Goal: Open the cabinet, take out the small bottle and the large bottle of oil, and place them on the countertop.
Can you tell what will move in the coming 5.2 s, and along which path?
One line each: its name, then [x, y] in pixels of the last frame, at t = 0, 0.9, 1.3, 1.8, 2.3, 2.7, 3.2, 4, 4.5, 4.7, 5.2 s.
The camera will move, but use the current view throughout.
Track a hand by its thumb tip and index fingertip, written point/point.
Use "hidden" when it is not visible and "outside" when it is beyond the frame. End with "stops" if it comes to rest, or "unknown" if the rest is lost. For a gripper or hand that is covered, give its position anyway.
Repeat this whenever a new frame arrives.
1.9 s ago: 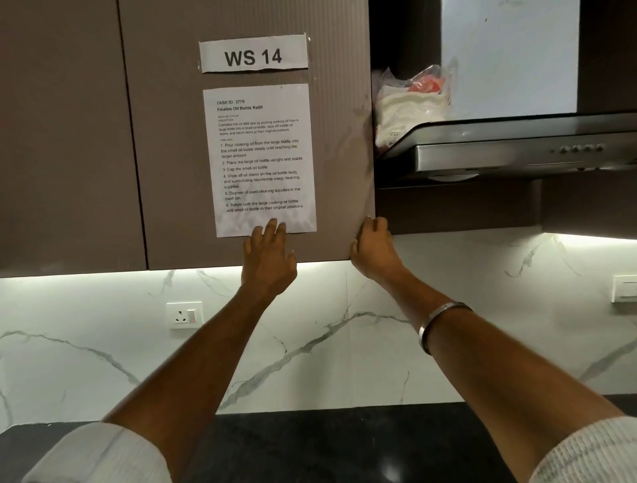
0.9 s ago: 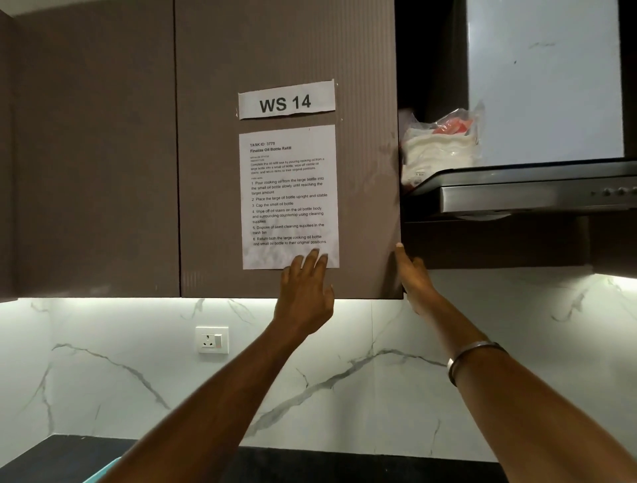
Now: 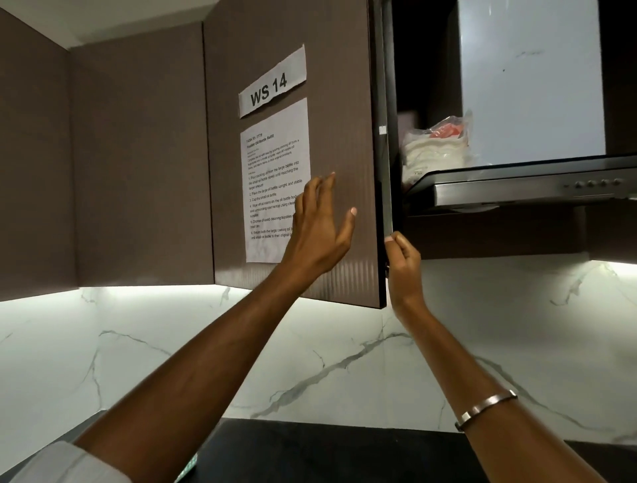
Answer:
brown cabinet door: [294, 149] [155, 151] [104, 162] [206, 232] stops
small glass oil bottle: hidden [344, 243] [344, 243] [344, 243] [344, 243] [344, 243] [341, 244] [329, 241] [332, 291] [335, 330] [336, 420]
black bottle cap with spout: hidden [342, 224] [342, 224] [342, 224] [342, 224] [342, 224] [341, 224] [329, 214] [333, 259] [336, 299] [341, 390]
left hand: [353, 207]/[332, 171] [111, 148]/[60, 74] [121, 195]/[107, 122] [254, 243]/[250, 219] [317, 243]/[318, 242] [319, 236]/[320, 240] [321, 234]/[321, 241] [319, 239]/[326, 245] [322, 285]/[331, 293] [326, 323]/[333, 330] [327, 411]/[336, 417]
right hand: [384, 235]/[377, 254] [218, 266]/[208, 258] [258, 265]/[247, 258] [302, 250]/[295, 243] [341, 246]/[350, 237] [329, 240]/[348, 232] [327, 245]/[342, 245] [313, 239]/[331, 237] [318, 290]/[340, 274] [320, 326]/[344, 311] [322, 416]/[346, 404]

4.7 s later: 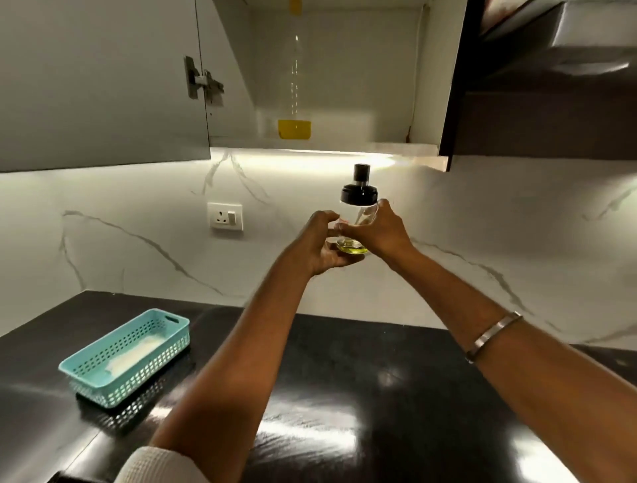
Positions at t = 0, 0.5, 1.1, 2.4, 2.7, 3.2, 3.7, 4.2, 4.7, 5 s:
small glass oil bottle: [355, 228] [341, 322] [341, 384] [342, 399] stops
black bottle cap with spout: [359, 189] [347, 292] [344, 361] [345, 372] stops
large clear plastic oil bottle: [295, 78] [295, 78] [295, 78] [295, 78] [295, 78] [295, 78] [295, 78] [295, 78] [298, 65] [295, 42]
yellow bottle cap: [296, 6] [296, 6] [296, 6] [296, 6] [296, 6] [296, 6] [296, 6] [296, 6] outside outside
left hand: [345, 219]/[352, 227] [331, 312]/[341, 318] [331, 380]/[340, 378] [322, 368]/[327, 359] [331, 336]/[336, 325] [302, 187]/[310, 174] [276, 97]/[288, 97] [275, 94]/[277, 109] [273, 96]/[280, 115] [278, 82]/[288, 106]
right hand: [337, 222]/[365, 206] [326, 317]/[351, 306] [326, 376]/[344, 365] [342, 372]/[365, 347] [347, 333]/[356, 315] [318, 194]/[325, 171] [288, 93]/[300, 77] [277, 87]/[313, 83] [277, 80]/[313, 75] [271, 60]/[309, 56]

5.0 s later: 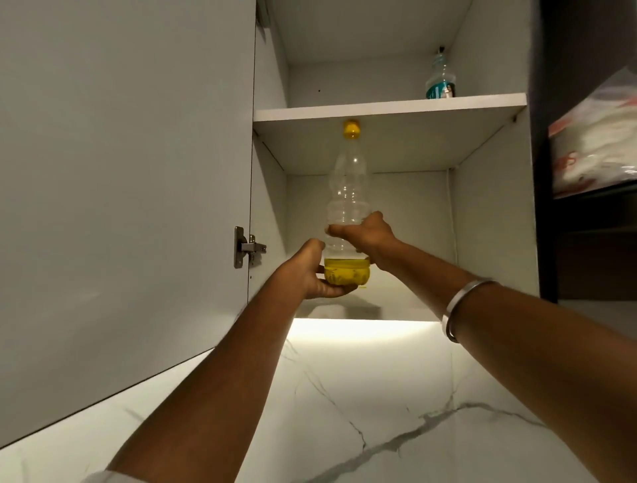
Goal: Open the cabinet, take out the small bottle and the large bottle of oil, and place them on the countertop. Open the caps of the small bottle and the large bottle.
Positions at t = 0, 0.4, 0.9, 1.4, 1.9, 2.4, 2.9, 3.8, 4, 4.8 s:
large clear plastic oil bottle: [348, 209] [376, 219] [379, 381] outside outside outside outside stops
yellow bottle cap: [351, 129] [380, 109] [382, 251] [354, 464] outside outside stops
left hand: [331, 246]/[339, 268] [361, 275]/[369, 303] outside outside outside outside outside outside outside outside
right hand: [324, 226]/[358, 218] [350, 249]/[386, 234] [356, 457]/[391, 398] outside outside outside outside outside outside outside

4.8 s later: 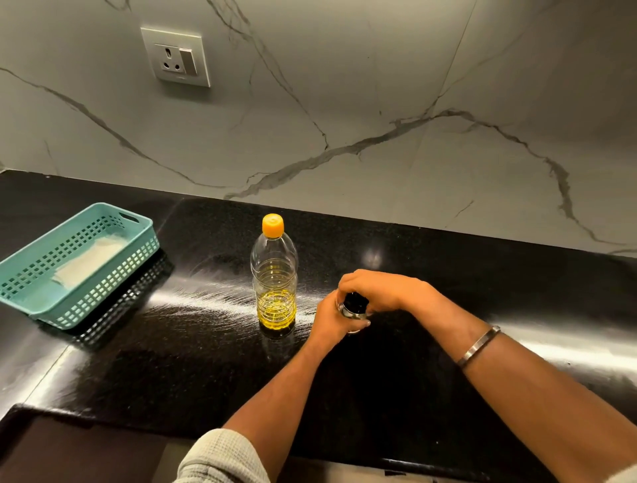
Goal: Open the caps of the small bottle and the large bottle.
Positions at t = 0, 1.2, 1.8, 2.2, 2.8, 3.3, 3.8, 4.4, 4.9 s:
black bottle cap with spout: [355, 301] [393, 285] [397, 314] stops
yellow bottle cap: [273, 224] [273, 224] [273, 224] [273, 224] [273, 220] [274, 222] [275, 222] [274, 223] [273, 208]
left hand: [369, 326]/[356, 301] [371, 325]/[358, 293] [353, 331]/[331, 292] [305, 347]/[305, 332] [301, 280]/[269, 261] stops
right hand: [365, 315]/[341, 303] [396, 304]/[385, 277] [388, 321]/[374, 277] [306, 215]/[297, 208] [253, 229]/[268, 219] [270, 240]/[252, 223] [260, 228]/[262, 214] [269, 234]/[258, 222] [275, 220]/[257, 216]

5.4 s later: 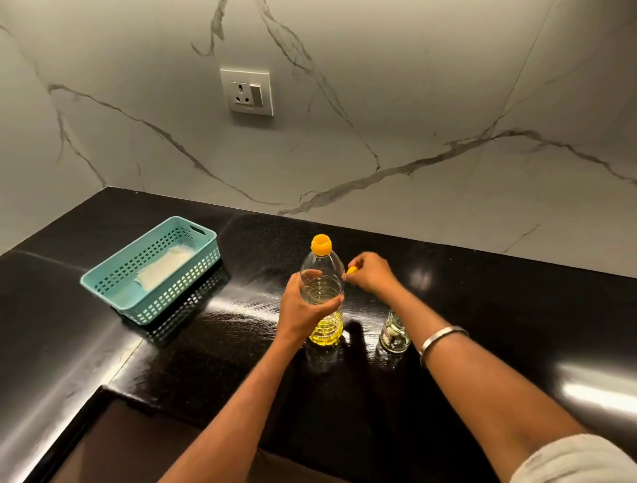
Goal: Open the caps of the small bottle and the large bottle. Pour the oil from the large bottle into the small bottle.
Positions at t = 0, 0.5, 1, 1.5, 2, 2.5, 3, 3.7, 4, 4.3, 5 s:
large clear plastic oil bottle: [322, 292] [312, 295] [312, 296] [322, 300] [322, 310] [319, 316] [317, 310] [320, 303] [321, 301] [322, 298] [321, 296]
yellow bottle cap: [351, 271] [342, 308] [354, 310] stops
left hand: [340, 300]/[320, 275] [329, 304]/[309, 277] [333, 306]/[317, 280] [342, 312]/[329, 286] [345, 329]/[341, 302] [343, 339]/[336, 309] [343, 334]/[344, 290] [347, 328]/[358, 275] [347, 328]/[360, 276] [347, 327]/[362, 273] [348, 323]/[364, 272]
right hand: [342, 277]/[349, 269] [344, 310]/[342, 302] [353, 277]/[349, 270] [431, 324]/[414, 299] [389, 345]/[404, 317] stops

